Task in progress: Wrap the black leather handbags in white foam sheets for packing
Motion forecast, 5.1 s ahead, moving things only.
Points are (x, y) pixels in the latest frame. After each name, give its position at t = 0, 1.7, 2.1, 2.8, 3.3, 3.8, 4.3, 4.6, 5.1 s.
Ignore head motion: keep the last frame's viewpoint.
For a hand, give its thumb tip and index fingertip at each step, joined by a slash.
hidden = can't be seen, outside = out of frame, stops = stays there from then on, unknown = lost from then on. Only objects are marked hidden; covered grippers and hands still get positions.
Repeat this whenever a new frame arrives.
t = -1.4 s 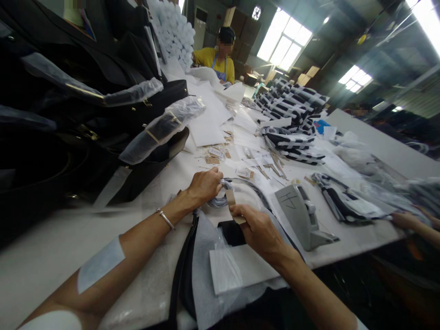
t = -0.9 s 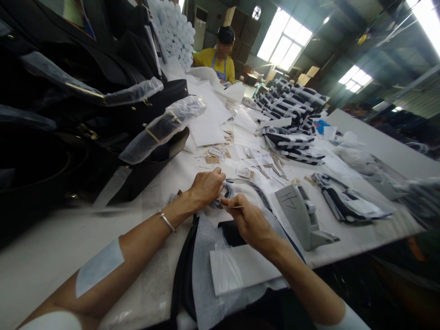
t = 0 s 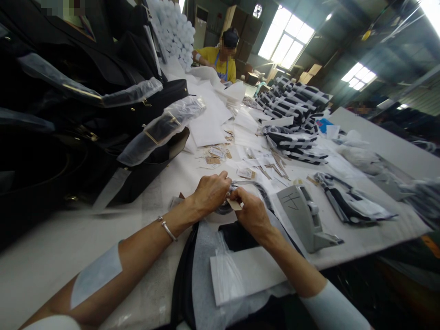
coiled plastic-wrapped strap: (225, 203) (222, 201) (223, 201) (223, 211) (224, 217) (218, 214) (215, 218) (212, 219) (212, 210)
small beige paper strip: (234, 204) (233, 196) (230, 186) (235, 192) (236, 204) (225, 204) (221, 205) (219, 204) (220, 201)
right hand: (236, 203)/(231, 203) (237, 188)/(225, 188) (236, 188)/(226, 189) (232, 198)/(236, 197) (238, 206)/(236, 208) (233, 203)/(232, 203) (229, 212)/(221, 204) (217, 227)/(218, 199) (336, 225)/(330, 221)

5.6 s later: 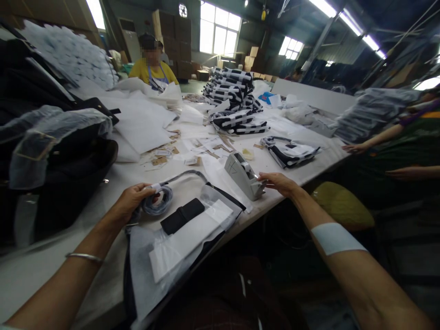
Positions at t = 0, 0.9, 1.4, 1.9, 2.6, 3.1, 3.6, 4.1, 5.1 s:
foam-wrapped black handbag: (184, 233) (184, 233) (184, 233) (184, 233) (184, 233) (184, 233) (184, 233) (184, 233) (196, 225)
coiled plastic-wrapped strap: (157, 201) (158, 200) (151, 202) (156, 202) (165, 202) (173, 192) stops
small beige paper strip: (157, 188) (151, 190) (141, 192) (144, 191) hidden hidden hidden hidden hidden
left hand: (158, 191)/(158, 188) (154, 189)/(151, 187) (146, 192)/(146, 188) (146, 194)/(147, 190) (147, 194)/(146, 188) (120, 184)/(119, 178) (117, 184)/(120, 180) (127, 191)/(137, 187) (167, 276)/(171, 235)
right hand: (259, 175)/(259, 180) (271, 195)/(274, 198) (132, 194)/(149, 181) (139, 193)/(157, 190) (154, 189)/(153, 190) (156, 179)/(156, 165) (148, 185)/(150, 174) (156, 180)/(157, 168) (237, 226)/(231, 209)

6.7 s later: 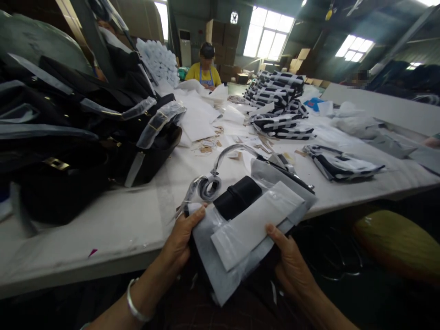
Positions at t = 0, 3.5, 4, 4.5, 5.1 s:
foam-wrapped black handbag: (246, 218) hidden (342, 156) stops
black leather handbag with gold clasp: (151, 151) (151, 151) (143, 154) (217, 206) (210, 208)
left hand: (207, 208)/(205, 205) (159, 165)/(125, 145) (121, 155)/(113, 151) (182, 189)/(181, 188) (214, 214)/(213, 200)

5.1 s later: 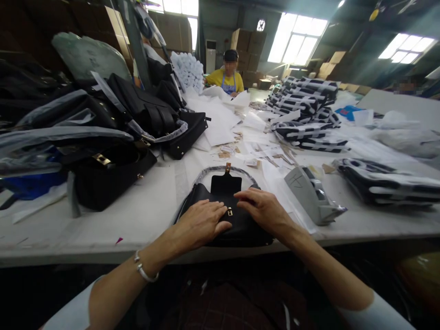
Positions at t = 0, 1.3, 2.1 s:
black leather handbag with gold clasp: (227, 216) (227, 210) (223, 197)
left hand: (231, 223)/(231, 208) (214, 230)/(222, 201) (214, 222)/(228, 205)
right hand: (240, 202)/(233, 197) (249, 234)/(237, 206) (219, 210)/(220, 182)

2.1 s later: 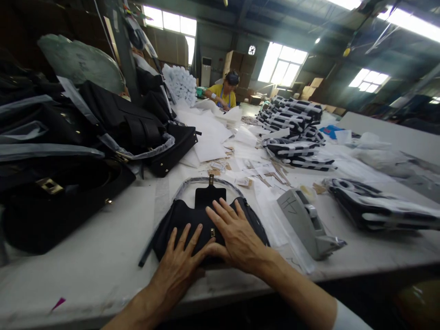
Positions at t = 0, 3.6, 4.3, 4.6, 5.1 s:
white foam sheet: hidden (222, 121) (210, 220) (210, 222) (209, 228)
left hand: (198, 261)/(215, 240) (211, 242)/(213, 221) (157, 203)/(180, 202) (179, 222)/(181, 208) (169, 231)/(168, 199)
right hand: (203, 253)/(206, 213) (235, 136)/(232, 131) (238, 239)/(216, 238) (227, 250)/(212, 237) (218, 261)/(209, 232)

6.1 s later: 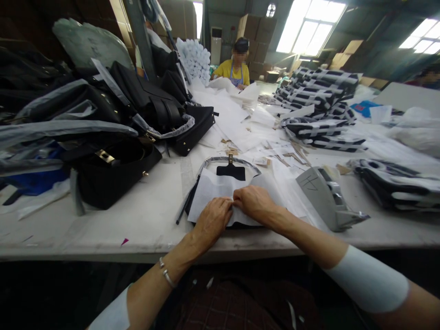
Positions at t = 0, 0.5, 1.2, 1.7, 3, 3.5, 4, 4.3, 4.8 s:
white foam sheet: (235, 197) (235, 196) (235, 194) (236, 196) (232, 200) (236, 203) (236, 203) (236, 206) (237, 209)
left hand: (230, 211)/(235, 204) (233, 215)/(237, 212) (240, 217)/(238, 205) (239, 217)/(240, 201) (243, 213)/(235, 196) (230, 191)/(224, 183) (230, 186)/(221, 186) (236, 200)/(223, 188) (231, 197)/(222, 187)
right hand: (237, 202)/(236, 203) (240, 205)/(238, 209) (240, 209)/(235, 206) (241, 205)/(238, 206) (233, 182)/(231, 186) (233, 186)/(235, 187) (234, 180)/(240, 189) (236, 179)/(242, 170) (236, 181)/(234, 176)

